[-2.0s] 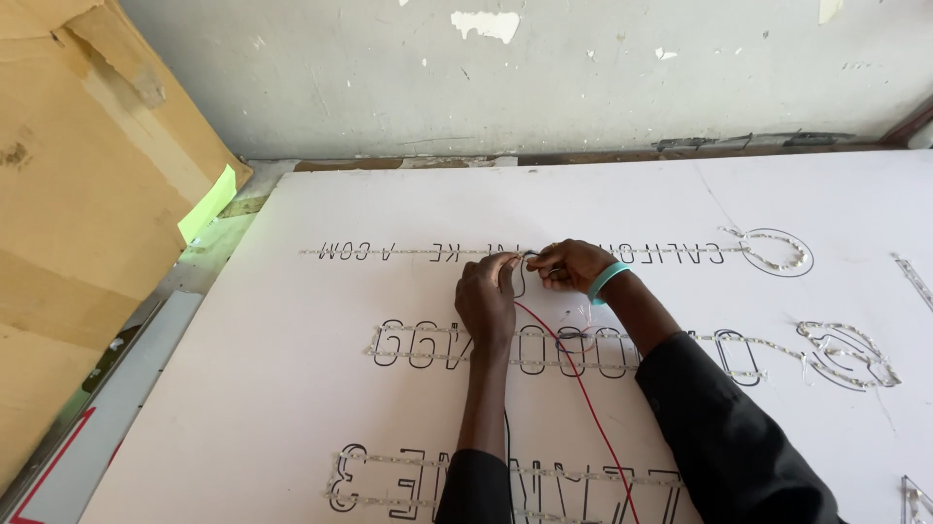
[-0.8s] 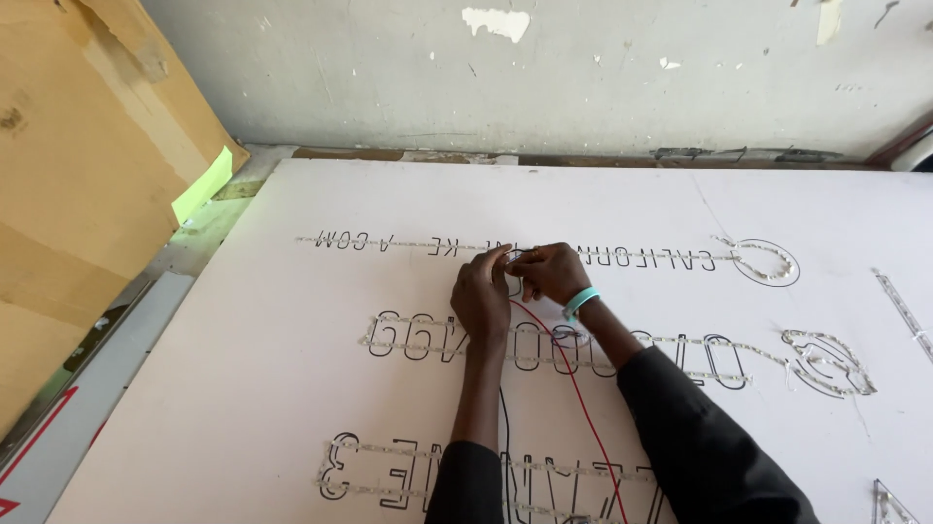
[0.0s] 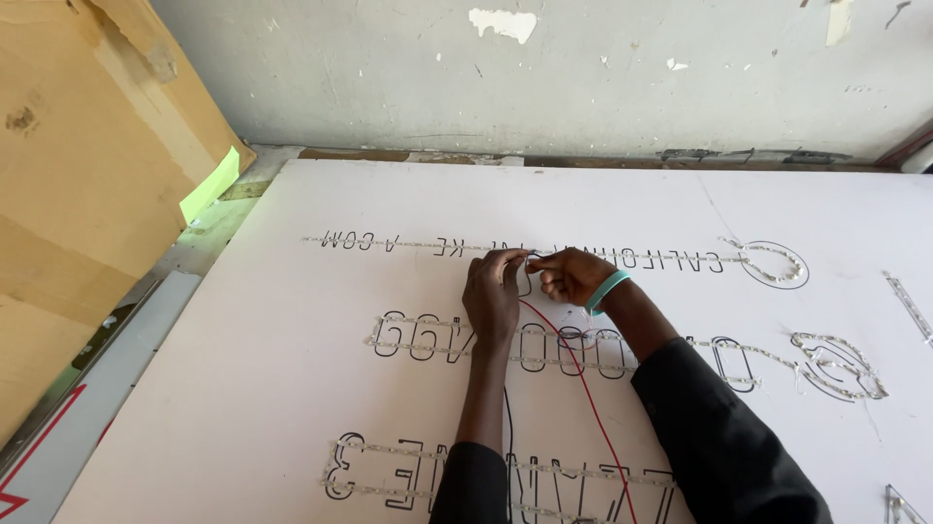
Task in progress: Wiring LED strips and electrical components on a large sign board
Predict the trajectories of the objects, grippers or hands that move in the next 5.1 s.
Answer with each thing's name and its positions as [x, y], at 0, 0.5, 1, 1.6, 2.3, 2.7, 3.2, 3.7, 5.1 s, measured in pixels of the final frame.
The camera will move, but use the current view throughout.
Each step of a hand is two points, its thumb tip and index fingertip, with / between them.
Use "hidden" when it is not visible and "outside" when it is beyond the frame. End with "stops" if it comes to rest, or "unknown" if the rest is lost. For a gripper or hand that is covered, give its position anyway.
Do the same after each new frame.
right hand: [536, 262]/[524, 268] [540, 264]/[531, 239] [531, 254]/[537, 263] [536, 247]/[540, 243] [538, 262]/[537, 269] [537, 252]/[554, 272] [542, 253]/[544, 247] [537, 265]/[533, 273] [539, 253]/[541, 263]

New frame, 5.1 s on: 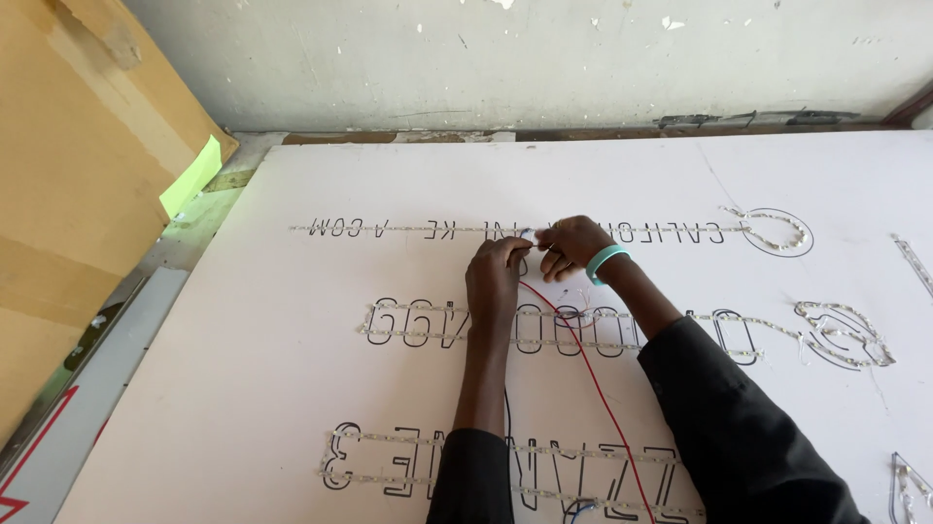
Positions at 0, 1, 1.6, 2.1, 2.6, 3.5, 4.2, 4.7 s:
long red wire: [592, 371] [592, 373] [594, 385] [583, 366] [558, 344] [571, 384] [610, 366] [607, 373]
long black wire: [507, 399] [507, 398] [519, 391] [543, 386] [542, 361] [550, 384] [556, 383] [545, 388]
left hand: [521, 251]/[526, 245] [517, 249]/[523, 241] [500, 259]/[496, 265] [517, 296]/[525, 297] [502, 291]/[511, 283] [519, 285]/[526, 268] [521, 269]/[526, 254] [517, 274]/[523, 255]
right hand: [536, 236]/[539, 246] [539, 242]/[534, 249] [594, 266]/[594, 273] [579, 372]/[591, 383] [579, 387]/[574, 391] [584, 409]/[591, 421] [587, 302]/[586, 298] [565, 275]/[569, 274]

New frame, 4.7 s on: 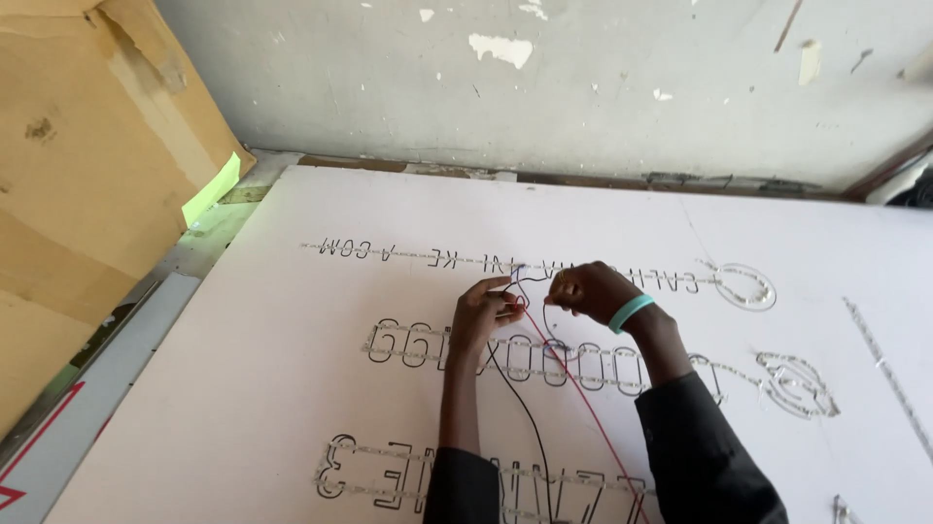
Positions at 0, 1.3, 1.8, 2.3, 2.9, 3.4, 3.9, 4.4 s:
left hand: [505, 298]/[512, 281] [527, 289]/[537, 279] [527, 289]/[534, 286] [543, 297]/[540, 292] [548, 296]/[540, 295] [536, 294]/[540, 287] stops
right hand: [549, 301]/[552, 301] [545, 294]/[557, 285] [538, 279]/[542, 276] [536, 282]/[546, 285] [537, 285]/[548, 289] [538, 282]/[543, 288] [547, 272]/[547, 279] [545, 283]/[553, 293]

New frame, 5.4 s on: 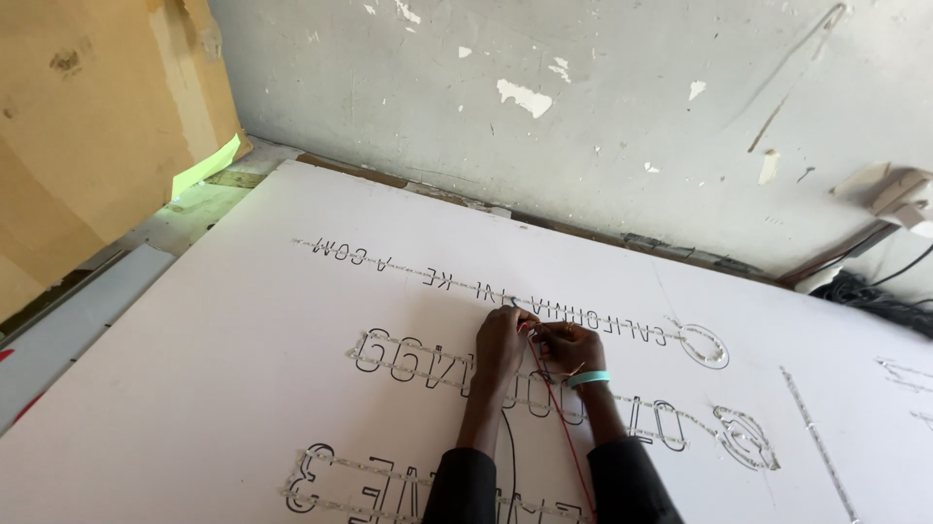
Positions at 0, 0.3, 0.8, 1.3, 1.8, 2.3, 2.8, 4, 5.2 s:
left hand: [528, 324]/[533, 322] [535, 325]/[539, 324] stops
right hand: [542, 328]/[540, 328] [539, 329]/[543, 337] [545, 329]/[551, 335] [543, 331]/[551, 341] [550, 335]/[559, 337] [548, 315]/[554, 324] stops

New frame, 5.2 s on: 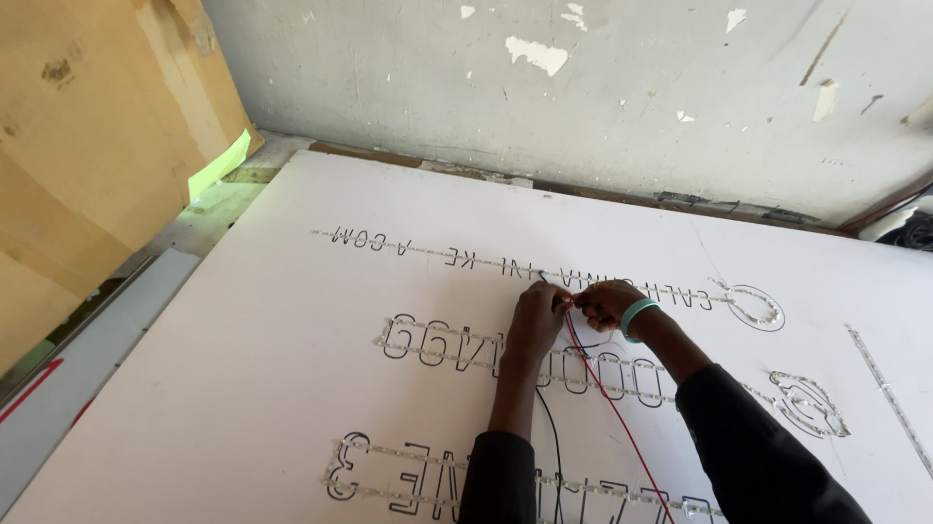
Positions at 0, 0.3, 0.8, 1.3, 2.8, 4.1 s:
long black wire: [550, 413] [548, 413] [543, 413] [539, 412] [542, 415] [530, 417]

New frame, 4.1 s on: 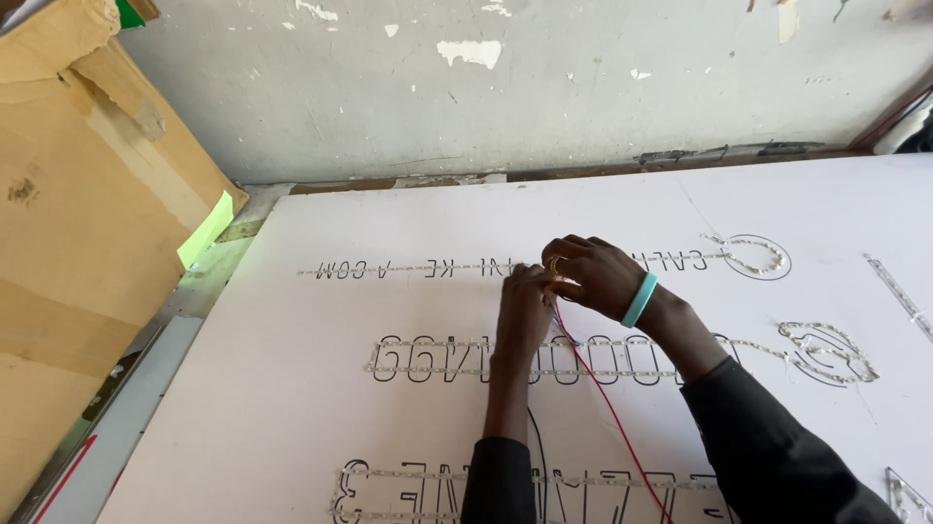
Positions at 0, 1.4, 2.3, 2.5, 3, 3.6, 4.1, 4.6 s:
long black wire: [532, 416] [539, 422] [541, 419] [543, 414] [566, 424] [551, 418] [561, 420] [551, 420]
short blue wire: [561, 323] [563, 334] [562, 329] [566, 321] [584, 333] [567, 315] [577, 329] [570, 318]
left hand: [558, 286]/[558, 290] [565, 300]/[564, 299] [563, 299]/[568, 299] [562, 293]/[565, 296] [573, 300]/[570, 298] [563, 288]/[567, 289] [569, 296]/[573, 291] [564, 287]/[568, 285]
right hand: [547, 293]/[563, 285] [565, 287]/[571, 284] [568, 286]/[574, 290] [575, 288]/[577, 291] [584, 295]/[590, 302] [585, 289]/[589, 291] [584, 281]/[593, 286] [589, 289]/[585, 292]

